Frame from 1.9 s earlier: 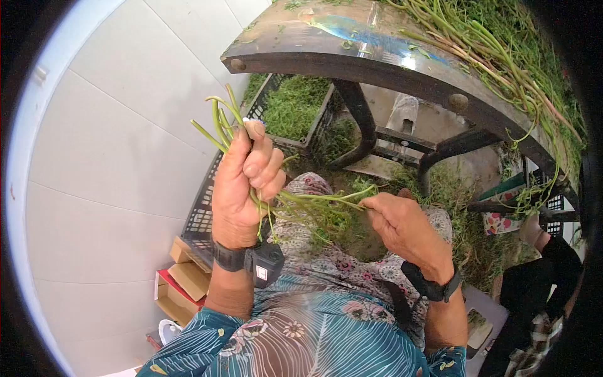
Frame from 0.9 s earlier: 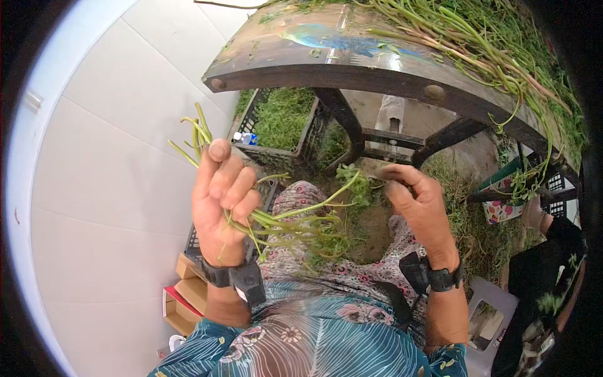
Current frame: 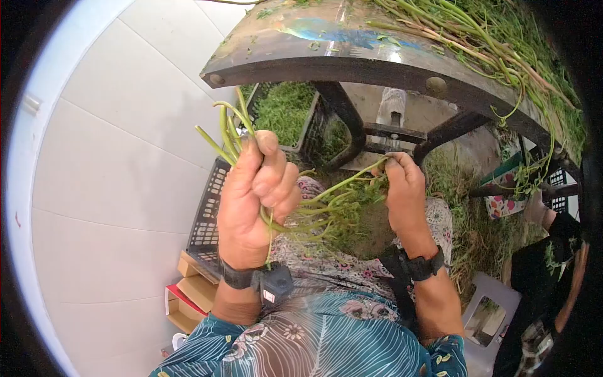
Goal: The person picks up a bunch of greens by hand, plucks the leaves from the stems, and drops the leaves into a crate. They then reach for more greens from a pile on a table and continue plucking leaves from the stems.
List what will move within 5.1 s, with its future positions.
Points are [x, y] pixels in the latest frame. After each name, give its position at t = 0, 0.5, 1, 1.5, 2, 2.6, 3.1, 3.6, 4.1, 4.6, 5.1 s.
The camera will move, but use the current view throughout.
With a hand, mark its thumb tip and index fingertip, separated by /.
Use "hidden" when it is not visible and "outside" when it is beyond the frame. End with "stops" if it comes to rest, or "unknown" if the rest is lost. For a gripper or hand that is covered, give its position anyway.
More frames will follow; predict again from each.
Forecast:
bunch of green stems: [287, 205] [260, 207] [261, 210] [264, 207] [258, 200] [258, 201] [279, 204] [259, 199] [256, 201] [283, 207] [268, 200]
handful of green leaves: hidden [416, 196] hidden hidden hidden hidden [402, 210] [399, 223] hidden hidden hidden
left hand: [240, 139]/[262, 145] [202, 138]/[199, 144] [206, 139]/[208, 146] [207, 143]/[221, 150] [193, 142]/[208, 137] [193, 143]/[207, 140] [219, 139]/[237, 140] [194, 137]/[204, 132] [193, 142]/[204, 134] [224, 139]/[242, 140] [202, 137]/[214, 133]
right hand: [399, 159]/[388, 162] [411, 168]/[408, 163] [348, 214]/[345, 202] [374, 198]/[370, 183] [382, 224]/[377, 214] [388, 198]/[383, 191] [402, 174]/[391, 173] [386, 195]/[380, 191] [370, 212]/[365, 207] [388, 182]/[384, 177] [352, 215]/[349, 199]

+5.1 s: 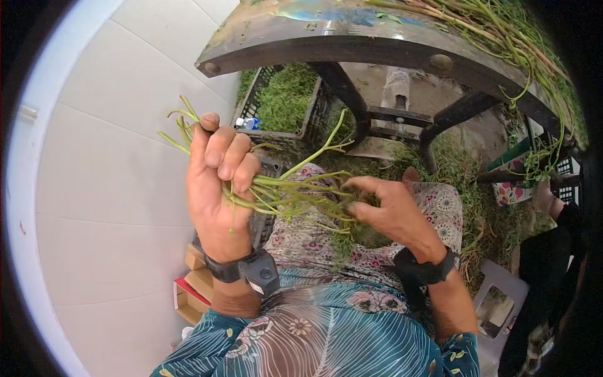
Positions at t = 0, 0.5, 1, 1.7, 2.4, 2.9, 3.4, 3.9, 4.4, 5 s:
bunch of green stems: [266, 188] [268, 184] [280, 188] [279, 191] [257, 169] [259, 172] [261, 174] [275, 175] [263, 174] [316, 167]
handful of green leaves: hidden hidden hidden [404, 193] [425, 226] hidden hidden hidden [428, 181] hidden
left hand: [194, 125]/[205, 121] [195, 125]/[217, 124] [216, 123]/[244, 131] [212, 126]/[234, 127] [192, 130]/[198, 129] [200, 127]/[205, 126] [201, 128]/[210, 126] [215, 125]/[227, 124] [196, 126]/[207, 126] [333, 146]/[346, 141]
right hand: [358, 201]/[354, 185] [399, 191]/[391, 183] [392, 180]/[384, 169] [414, 160]/[410, 152] [409, 190]/[404, 189] [358, 196]/[359, 177] [370, 199]/[371, 185] [366, 197]/[360, 189] [434, 152]/[422, 144] [372, 195]/[367, 188]

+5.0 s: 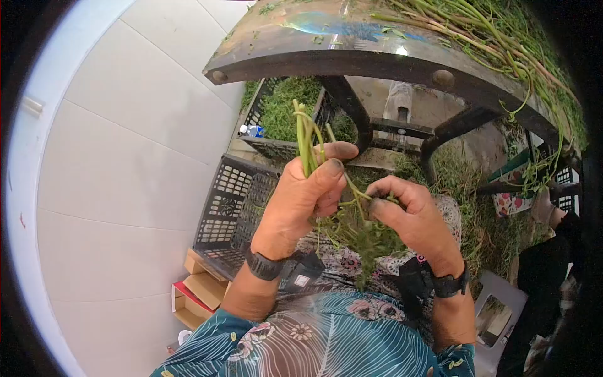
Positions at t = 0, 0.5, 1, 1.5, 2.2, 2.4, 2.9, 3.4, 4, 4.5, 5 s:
bunch of green stems: [320, 179] [331, 184] [331, 187] [304, 185] [314, 184] [350, 195] [334, 187] [304, 183] [313, 188] [276, 193] [279, 197]
handful of green leaves: hidden hidden [385, 207] [433, 203] hidden hidden hidden [428, 198] [417, 210] [408, 220] [419, 228]
left hand: [338, 160]/[349, 154] [354, 174]/[365, 178] [350, 168]/[360, 186] [287, 145]/[307, 159] [327, 162]/[339, 173] [372, 200]/[374, 203] [358, 184]/[366, 191] [282, 144]/[302, 150] [317, 157]/[328, 180] [223, 134]/[241, 143] [229, 135]/[237, 137]
right hand: [373, 207]/[368, 200] [387, 192]/[381, 184] [389, 164]/[383, 162] [430, 167]/[424, 166] [372, 205]/[370, 192] [395, 175]/[385, 175] [388, 161]/[381, 162] [428, 167]/[423, 161] [372, 202]/[370, 187] [417, 197]/[412, 195] [413, 193]/[411, 193]

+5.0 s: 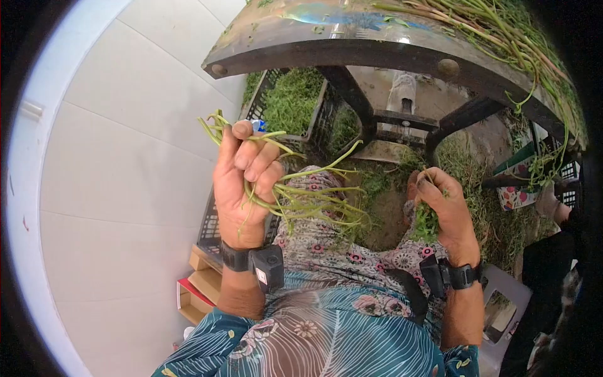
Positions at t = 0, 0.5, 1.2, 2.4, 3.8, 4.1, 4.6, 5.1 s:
bunch of green stems: [281, 190] [273, 181] [284, 174] [273, 174] [293, 183] [268, 176] [259, 195] [253, 210]
handful of green leaves: [425, 221] [402, 236] hidden [386, 241] [397, 219] [419, 200] [373, 223] [340, 229]
left hand: [228, 128]/[236, 129] [214, 124]/[220, 126] [221, 126]/[227, 124] [212, 128]/[217, 130] [225, 130]/[242, 130] [196, 132]/[209, 133] [212, 164]/[220, 164] [218, 175]/[228, 177]
right hand: [419, 185]/[417, 185] [394, 208]/[390, 204] [364, 213]/[364, 202] [378, 208]/[373, 209] [401, 187]/[391, 184] [425, 178]/[417, 172] [368, 201]/[366, 199] [331, 212]/[329, 200]

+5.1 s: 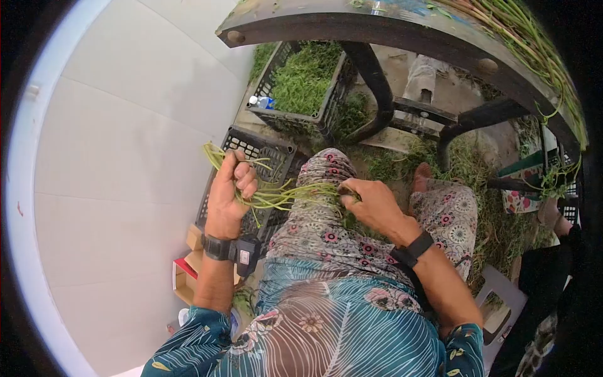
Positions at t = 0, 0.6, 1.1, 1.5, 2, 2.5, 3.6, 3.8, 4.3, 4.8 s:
bunch of green stems: [266, 193] [316, 190] [339, 185] [342, 182] [351, 195] [313, 166] [196, 190] [199, 190] [229, 184] [260, 179]
handful of green leaves: [356, 219] [376, 222] [376, 227] [371, 228] [404, 215] [440, 199] [435, 195] [434, 195] [407, 201] [387, 164]
left hand: [228, 152]/[239, 156] [319, 198]/[320, 181] [342, 208]/[347, 194] [355, 199]/[352, 190] [364, 214]/[361, 214] [313, 144]/[338, 166] [193, 172]/[199, 177] [199, 175]/[197, 173] [267, 140]/[271, 129] [403, 189]/[399, 148]
right hand: [349, 200]/[346, 187] [366, 197]/[367, 188] [371, 201]/[365, 181] [374, 207]/[369, 195] [378, 226]/[380, 218] [454, 160]/[440, 158] [444, 168]/[437, 171] [443, 168]/[435, 172] [418, 159]/[408, 167] [384, 147]/[389, 134]

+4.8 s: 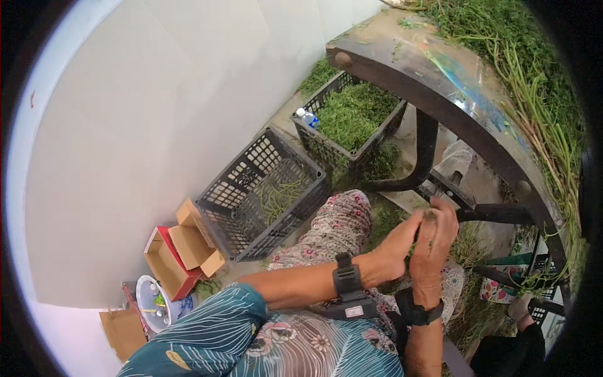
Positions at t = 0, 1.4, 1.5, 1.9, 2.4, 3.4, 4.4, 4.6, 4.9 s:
bunch of long leafy stalks: [532, 104] [532, 104] [532, 104] [532, 104] [532, 104] [562, 136] [562, 112] hidden hidden
pinkish-brown stalk: hidden hidden hidden hidden [558, 162] [558, 162] [558, 162] [551, 162] [538, 112]
left hand: [423, 254]/[433, 220] [341, 172]/[352, 178] [348, 189]/[355, 194] [360, 202]/[365, 208] [388, 228]/[392, 235] [485, 198]/[476, 210] [547, 167]/[554, 135] [543, 176]/[550, 155] [494, 73]/[489, 83]
right hand: [428, 218]/[433, 208] [466, 276]/[461, 270] [462, 278]/[460, 271] [460, 279]/[456, 270] [478, 287]/[471, 282] unknown

